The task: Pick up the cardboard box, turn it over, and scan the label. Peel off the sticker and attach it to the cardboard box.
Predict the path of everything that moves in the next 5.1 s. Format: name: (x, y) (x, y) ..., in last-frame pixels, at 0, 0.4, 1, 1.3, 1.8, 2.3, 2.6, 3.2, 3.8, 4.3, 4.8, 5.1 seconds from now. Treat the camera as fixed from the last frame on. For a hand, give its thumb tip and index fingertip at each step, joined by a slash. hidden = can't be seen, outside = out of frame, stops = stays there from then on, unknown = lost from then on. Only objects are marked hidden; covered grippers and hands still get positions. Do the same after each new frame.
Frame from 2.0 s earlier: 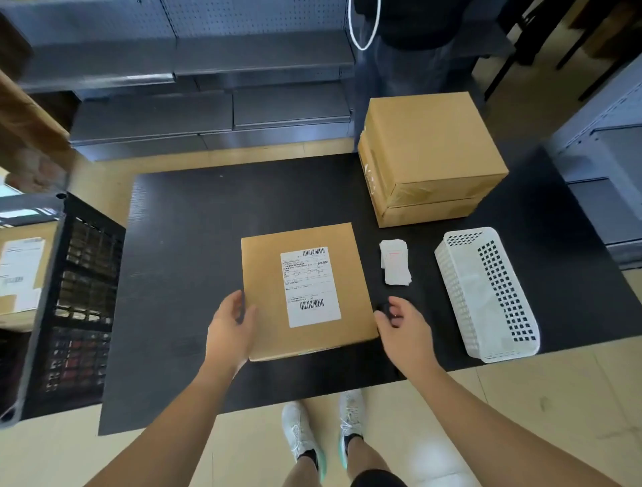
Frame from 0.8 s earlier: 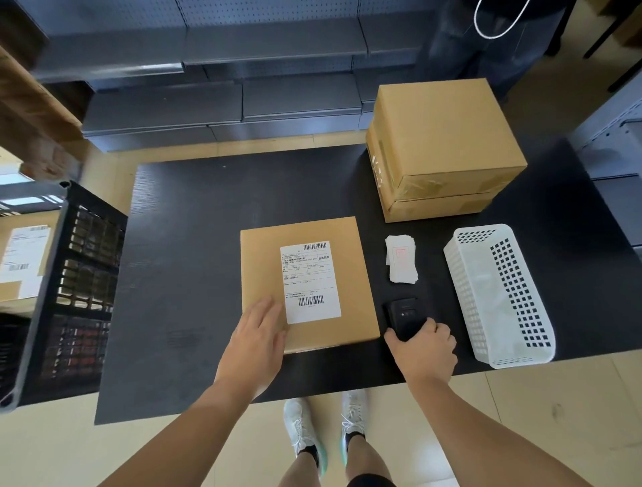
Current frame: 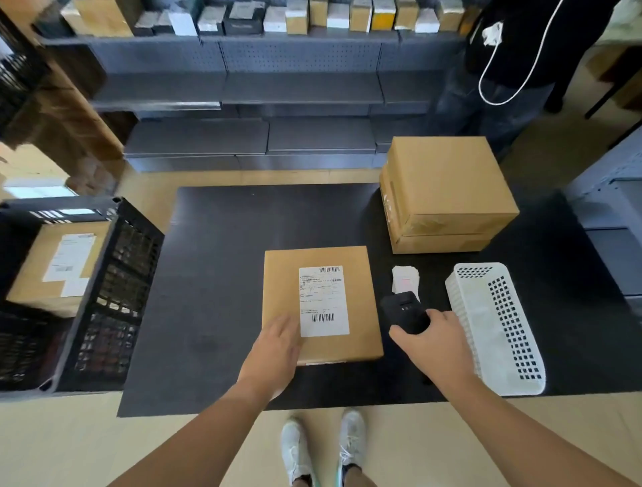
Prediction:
black handheld scanner: (411, 321) (395, 316) (386, 316) (387, 314) (390, 318) (408, 325) (414, 344) (410, 339) (424, 342) stops
white sticker with red print: (405, 282) (405, 282) (405, 282) (405, 282) (405, 282) (405, 282) (405, 282) (405, 282) (405, 282) (410, 287) (421, 278) (445, 233)
left hand: (296, 340)/(299, 313) (297, 336)/(295, 311) (294, 338)/(297, 308) (296, 338)/(299, 310) (294, 343)/(299, 314) (295, 347)/(301, 317) (294, 354)/(297, 334) (302, 344)/(301, 317) (409, 275)/(409, 265) (406, 270)/(406, 265) (420, 263)/(426, 249) (452, 218)/(448, 221)
right hand: (394, 328)/(416, 330) (378, 323)/(400, 317) (367, 321)/(399, 304) (369, 318)/(402, 302) (370, 324)/(404, 303) (387, 330)/(417, 320) (395, 346)/(426, 342) (388, 342)/(416, 340) (410, 296)/(421, 300) (417, 299)/(422, 302) (433, 286)/(432, 289) (450, 231)/(460, 248)

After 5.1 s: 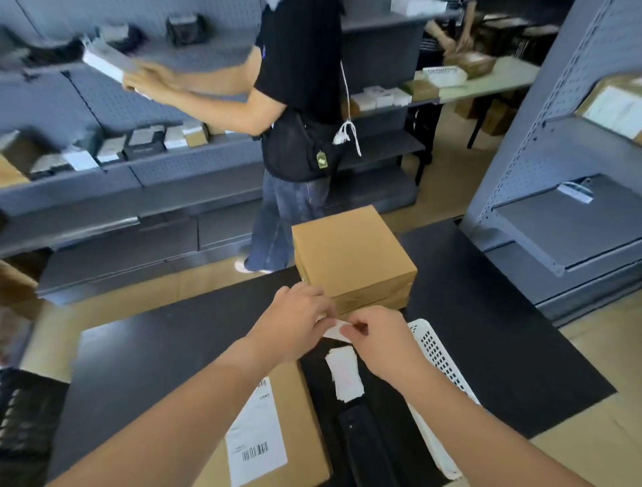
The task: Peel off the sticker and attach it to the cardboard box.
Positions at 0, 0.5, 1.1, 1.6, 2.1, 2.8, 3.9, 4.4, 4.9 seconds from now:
white sticker with red print: (337, 330) (202, 250) outside outside outside hidden (385, 331) (416, 363) (373, 366)
white sticker backing paper: hidden hidden hidden hidden hidden hidden (395, 367) (464, 389) (441, 405)
left hand: (338, 314)/(338, 316) (178, 216)/(185, 229) outside outside unknown
right hand: (343, 325)/(354, 343) (235, 213)/(232, 223) (1, 144)/outside outside unknown

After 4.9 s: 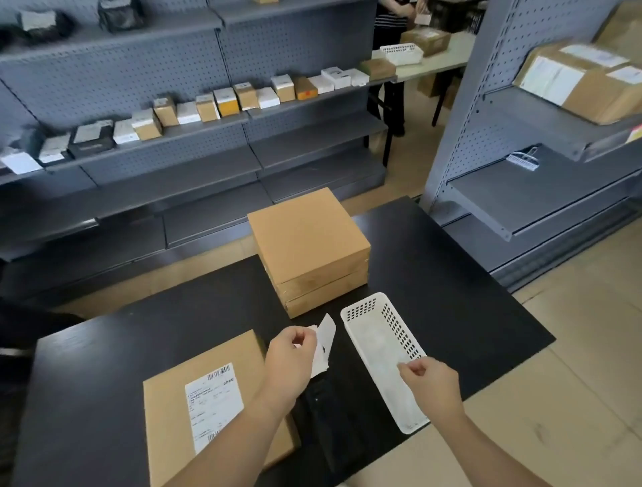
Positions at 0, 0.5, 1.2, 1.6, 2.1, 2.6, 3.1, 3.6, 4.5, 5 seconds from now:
white sticker with red print: (323, 339) (251, 355) (230, 394) (242, 441) (248, 457) (253, 459) (240, 455) (246, 455) (253, 459) (256, 459)
left hand: (309, 327)/(317, 334) (227, 353)/(233, 367) (206, 422)/(219, 432) (224, 454)/(215, 477) (234, 462)/(223, 485) (239, 463)/(233, 481) (224, 458)/(218, 480) (217, 460)/(215, 479) (226, 466)/(224, 482) (239, 479)/(240, 456)
right hand: (403, 364)/(406, 378) (281, 333)/(280, 363) (234, 390)/(235, 385) (270, 422)/(272, 419) (272, 443)/(276, 437) (277, 442)/(273, 438) (262, 443)/(267, 442) (275, 440)/(274, 449) (280, 444)/(288, 457) (266, 459)/(259, 435)

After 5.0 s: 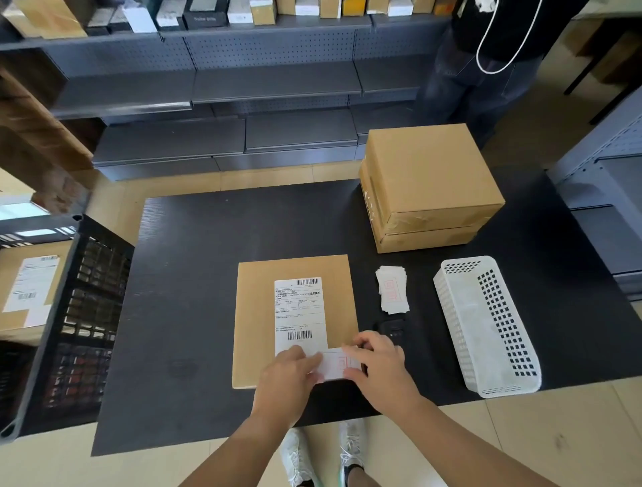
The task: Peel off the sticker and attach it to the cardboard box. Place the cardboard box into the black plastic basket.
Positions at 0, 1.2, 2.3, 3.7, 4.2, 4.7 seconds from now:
cardboard box with shipping label: (295, 319) (234, 288) outside outside (23, 279) outside
white sticker with red print: (336, 363) (300, 317) outside (58, 323) (88, 310) (39, 307)
left hand: (318, 374)/(321, 355) (189, 334)/(166, 318) unknown
right hand: (346, 367)/(341, 344) (298, 291)/(307, 262) outside outside (19, 285)/(49, 272) outside

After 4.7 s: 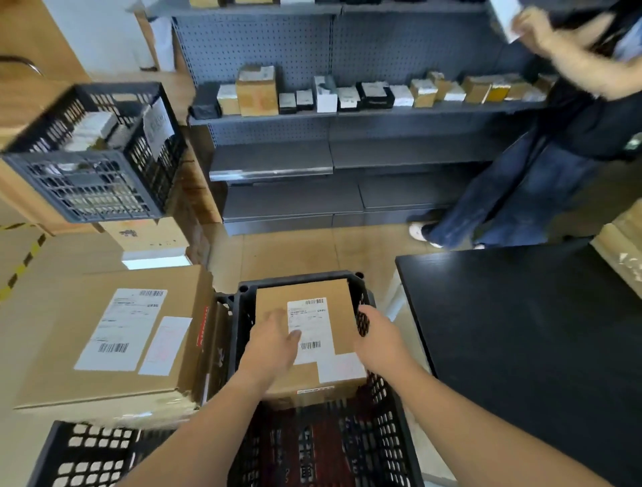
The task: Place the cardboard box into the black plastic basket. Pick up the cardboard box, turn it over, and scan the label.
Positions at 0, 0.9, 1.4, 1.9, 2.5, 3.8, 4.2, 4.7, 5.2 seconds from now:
cardboard box with shipping label: (308, 339) hidden hidden hidden hidden (406, 342) stops
white sticker with red print: (341, 367) hidden hidden hidden hidden (386, 369) stops
cardboard box with shipping label and handwritten note: outside outside outside outside outside (639, 373) outside outside outside

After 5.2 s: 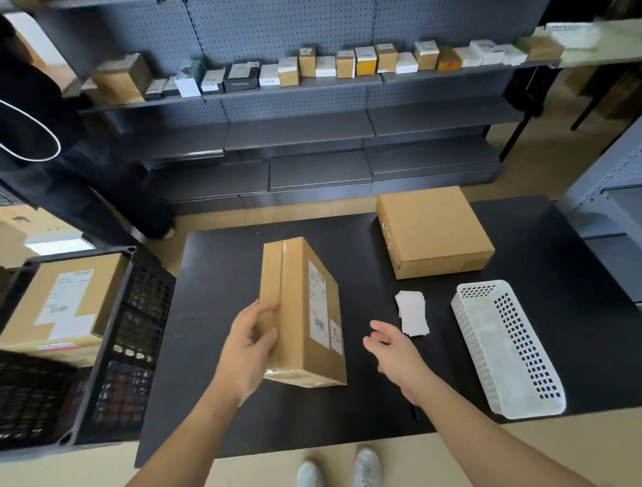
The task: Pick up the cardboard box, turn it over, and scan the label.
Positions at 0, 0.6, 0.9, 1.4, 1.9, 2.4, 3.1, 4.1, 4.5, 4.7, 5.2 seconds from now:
black handheld scanner: (425, 372) (425, 372) (425, 372) (419, 366) (419, 366) (422, 370) (419, 356) (366, 326) (366, 329) (366, 330) (369, 335)
cardboard box with shipping label and handwritten note: (301, 313) (319, 332) (326, 337) stops
left hand: (280, 326)/(280, 303) (278, 361)/(278, 341) (286, 363)/(277, 350) (283, 366)/(271, 345) (285, 388)/(291, 377) (288, 390)/(292, 377) (288, 387)/(296, 377) (290, 380)/(297, 365) stops
right hand: (365, 336)/(371, 318) (357, 364)/(378, 340) (368, 371)/(388, 344) (408, 365)/(423, 352) (399, 362)/(437, 364) (401, 372)/(438, 373) (396, 362)/(423, 357) (344, 336)/(372, 328) (346, 337)/(373, 333) (346, 338)/(374, 332) (351, 344)/(377, 334)

